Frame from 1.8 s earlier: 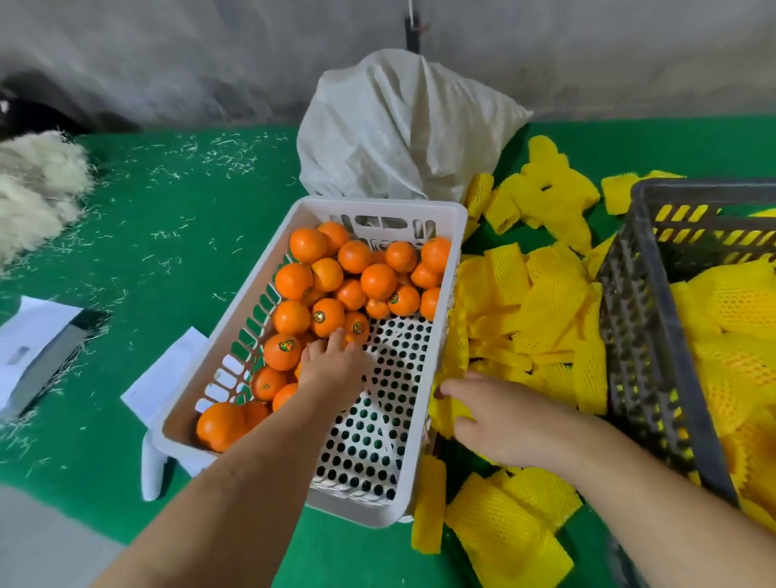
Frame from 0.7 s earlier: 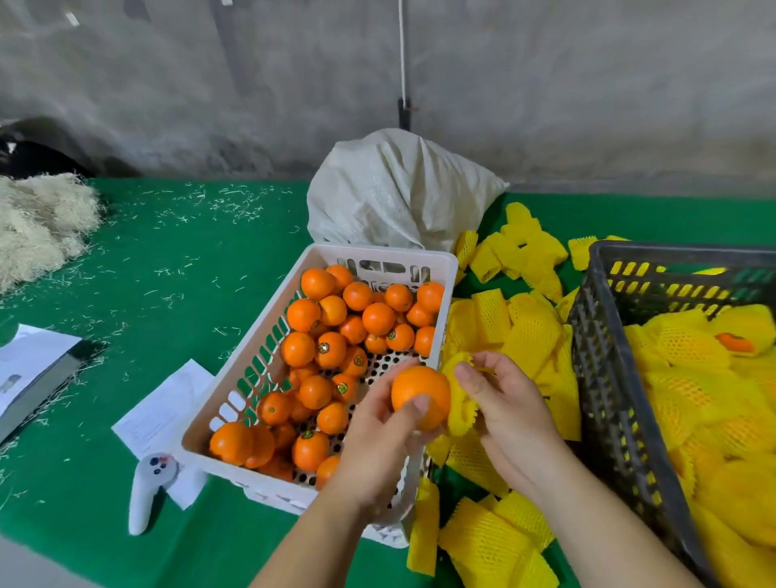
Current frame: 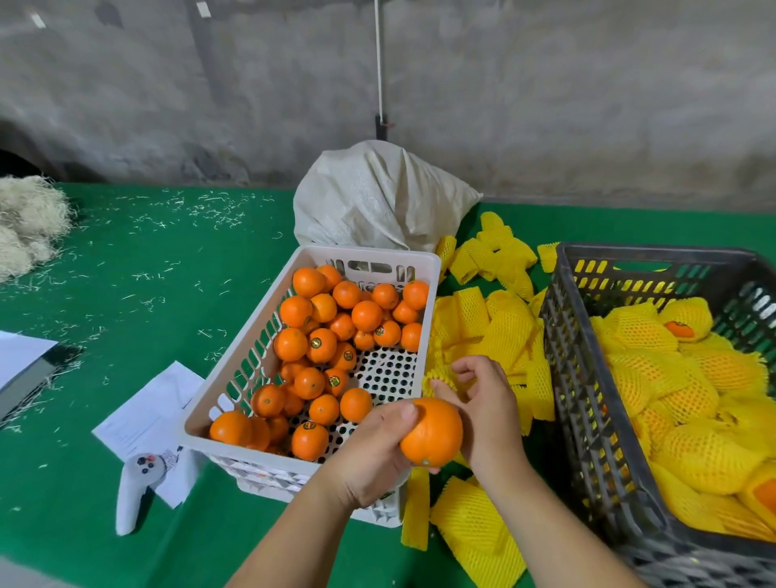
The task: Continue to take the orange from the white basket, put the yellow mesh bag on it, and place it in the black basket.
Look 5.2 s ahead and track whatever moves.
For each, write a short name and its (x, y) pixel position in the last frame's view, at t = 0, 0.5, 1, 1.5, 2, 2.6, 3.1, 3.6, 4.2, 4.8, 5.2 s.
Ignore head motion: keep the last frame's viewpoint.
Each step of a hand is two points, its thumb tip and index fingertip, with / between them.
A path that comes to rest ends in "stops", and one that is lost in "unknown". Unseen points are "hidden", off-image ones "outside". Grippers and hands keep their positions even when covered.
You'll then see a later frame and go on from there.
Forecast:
orange: (432, 432) (415, 397) (416, 389) (421, 391) (420, 395) (424, 398) (420, 403) (434, 408) (461, 439) (467, 424) (452, 424)
yellow mesh sleeve: (441, 383) (443, 364) (435, 362) (427, 372) (428, 380) (425, 390) (420, 396) (434, 408) (460, 444) (467, 424) (452, 424)
left hand: (425, 405)/(445, 410) (425, 398)/(403, 357) (440, 404)/(409, 366) (429, 401)/(431, 379) (436, 412)/(414, 362) (436, 420)/(414, 369) (441, 429)/(399, 370) (438, 444)/(422, 370) (467, 480)/(441, 370) (469, 445)/(459, 384) (469, 449)/(448, 381)
right hand: (431, 378)/(449, 366) (448, 392)/(447, 387) (438, 399)/(436, 388) (443, 405)/(448, 360) (439, 411)/(442, 375) (446, 411)/(445, 369) (442, 428)/(448, 403) (424, 394)/(434, 362) (455, 392)/(453, 382) (481, 364)/(472, 373) (464, 369)/(463, 376)

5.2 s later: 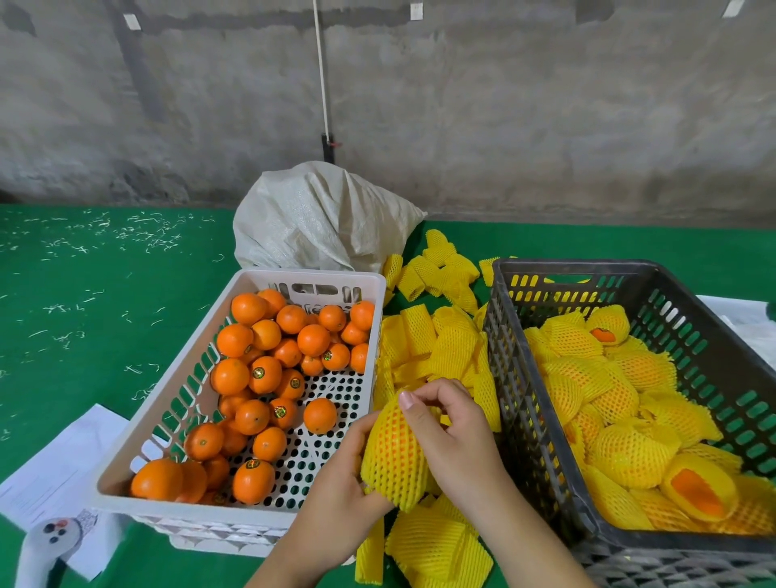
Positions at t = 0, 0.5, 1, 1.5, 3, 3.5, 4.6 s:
orange: (396, 451) (399, 437) (546, 311) (526, 318) stops
yellow mesh sleeve: (396, 451) (399, 437) (546, 311) (526, 318) stops
orange: (320, 416) (320, 416) (320, 416) (320, 416) (347, 399) (367, 444) (348, 442)
yellow mesh sleeve: hidden hidden hidden hidden (398, 378) (397, 413) (369, 412)
left hand: (415, 475)/(392, 406) (403, 471)/(383, 405) (379, 443)/(374, 407) (364, 406)/(368, 396) (374, 400)/(349, 373) (379, 443)/(382, 416) (376, 447)/(337, 419)
right hand: (403, 395)/(405, 401) (360, 447)/(406, 394) (536, 293)/(574, 289) (449, 329)/(447, 306) (390, 364)/(394, 348) (406, 417)/(396, 392) (396, 444)/(384, 433)

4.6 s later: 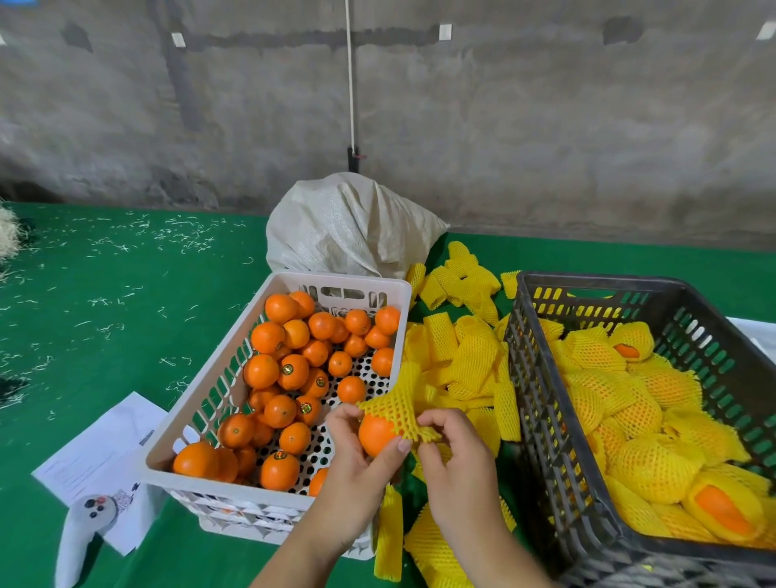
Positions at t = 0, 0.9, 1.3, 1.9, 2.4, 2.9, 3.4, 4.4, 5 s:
orange: (380, 433) (394, 432) (386, 422) (412, 430) (638, 432) hidden hidden hidden hidden
yellow mesh sleeve: (400, 406) (393, 417) (388, 414) (412, 430) (640, 432) hidden hidden hidden hidden
orange: (352, 389) (352, 389) (352, 389) (352, 389) (352, 389) (352, 389) (352, 389) (352, 389) (368, 349)
yellow mesh sleeve: hidden hidden hidden hidden hidden hidden (432, 552) (424, 394) (439, 385)
yellow mesh sleeve: hidden hidden hidden hidden hidden hidden hidden (415, 446) (408, 546)
left hand: (407, 439)/(370, 411) (411, 448)/(387, 396) (402, 450)/(381, 395) (420, 471)/(401, 402) (405, 447)/(416, 421) (390, 421)/(394, 405) (402, 431)/(408, 416) (360, 414)/(364, 368) (386, 360)/(363, 325)
right hand: (423, 439)/(414, 426) (424, 441)/(399, 391) (413, 452)/(417, 398) (389, 433)/(420, 395) (610, 429)/(660, 406) (578, 462)/(575, 429) outside/(444, 526) (415, 400)/(430, 385) (433, 398)/(440, 381)

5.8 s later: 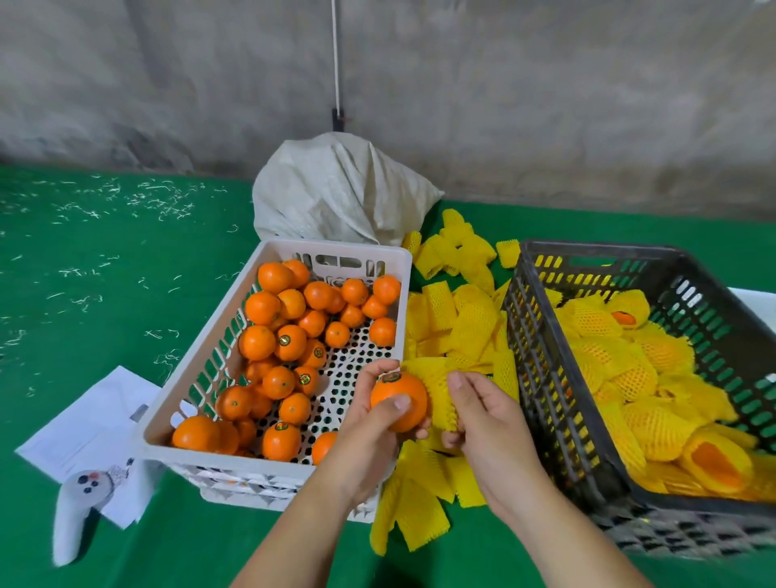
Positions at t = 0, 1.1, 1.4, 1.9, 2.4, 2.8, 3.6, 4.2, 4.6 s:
orange: (399, 401) (419, 406) (399, 389) (434, 390) (425, 397) (418, 390) (584, 359) (636, 378) (636, 378)
yellow mesh sleeve: (434, 388) (420, 362) (423, 375) (435, 364) (425, 372) (416, 378) (584, 359) (636, 378) (636, 378)
yellow mesh sleeve: (464, 479) (464, 479) (464, 479) (464, 479) (464, 479) (464, 479) (464, 479) (464, 479) (478, 465)
left hand: (415, 399)/(406, 369) (437, 432)/(412, 364) (416, 403)/(401, 365) (446, 417)/(425, 371) (448, 418)/(423, 374) (432, 416)/(406, 363) (464, 430)/(455, 392) (439, 412)/(448, 399) (412, 396)/(423, 385)
right hand: (449, 377)/(432, 386) (448, 391)/(436, 376) (431, 427)/(422, 408) (465, 386)/(447, 356) (453, 395)/(435, 370) (452, 404)/(434, 367) (550, 354)/(609, 323) (513, 401)/(511, 377) (461, 486)/(465, 462)

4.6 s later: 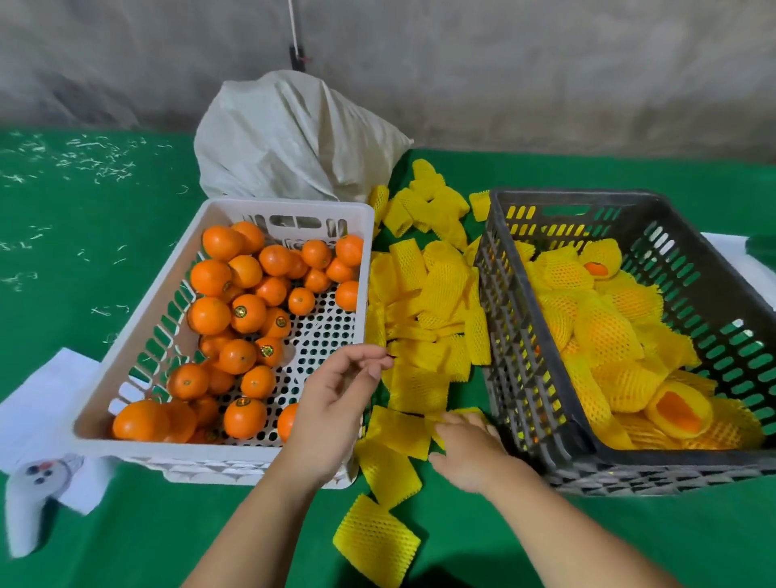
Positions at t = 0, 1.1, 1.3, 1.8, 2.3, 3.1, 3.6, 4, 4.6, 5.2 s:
orange: (289, 422) (318, 433) (329, 355) (368, 359) (382, 372) (368, 362) (352, 353) (374, 363) (369, 359) (352, 346)
yellow mesh sleeve: (451, 424) (357, 343) (378, 346) (408, 359) (411, 340) (377, 324) (356, 332) (372, 339) (369, 349) (353, 343)
left hand: (373, 367)/(385, 354) (314, 439)/(307, 421) (340, 360)/(318, 341) (367, 355)/(376, 347) (383, 377)/(382, 349) (387, 388)/(357, 322) (375, 371)/(337, 327) (383, 393)/(368, 336) (384, 383)/(355, 325) (359, 369)/(333, 328)
right hand: (432, 449)/(437, 424) (357, 368)/(347, 363) (371, 365)/(374, 352) (368, 381)/(360, 368) (415, 341)/(412, 336) (389, 363)/(386, 332) (376, 380)/(389, 327) (412, 361)/(405, 334) (407, 366)/(389, 328) (384, 393)/(376, 346)

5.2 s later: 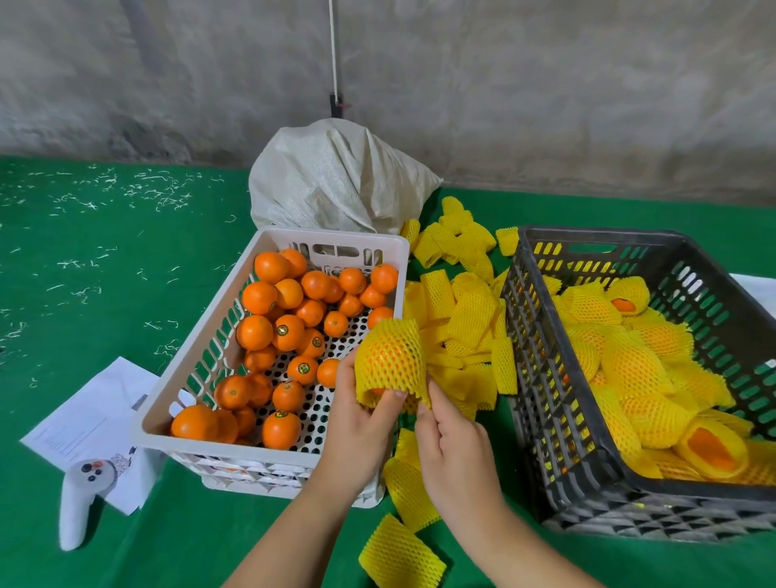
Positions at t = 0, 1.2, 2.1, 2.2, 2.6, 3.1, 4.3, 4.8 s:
orange: (390, 364) (560, 277) hidden hidden hidden hidden hidden hidden
yellow mesh sleeve: (390, 361) (560, 277) hidden hidden hidden hidden hidden hidden
orange: (329, 373) (329, 373) (346, 346) (349, 342) (358, 328) (403, 388) (412, 397) (404, 408)
yellow mesh sleeve: (409, 449) (409, 449) (427, 429) (429, 407) (405, 384) (419, 361) (438, 354) (430, 365)
left hand: (399, 384)/(376, 345) (410, 390)/(411, 368) (337, 404)/(349, 352) (323, 403)/(340, 357) (374, 337)/(353, 312) (408, 394)/(413, 377) (418, 410)/(418, 368) (406, 414)/(418, 379)
right hand: (420, 408)/(413, 365) (543, 331)/(558, 305) (433, 440)/(437, 429) (437, 418)/(443, 401) (406, 387)/(405, 366) (419, 358)/(417, 358) (445, 358)/(443, 358) (434, 367)/(431, 355)

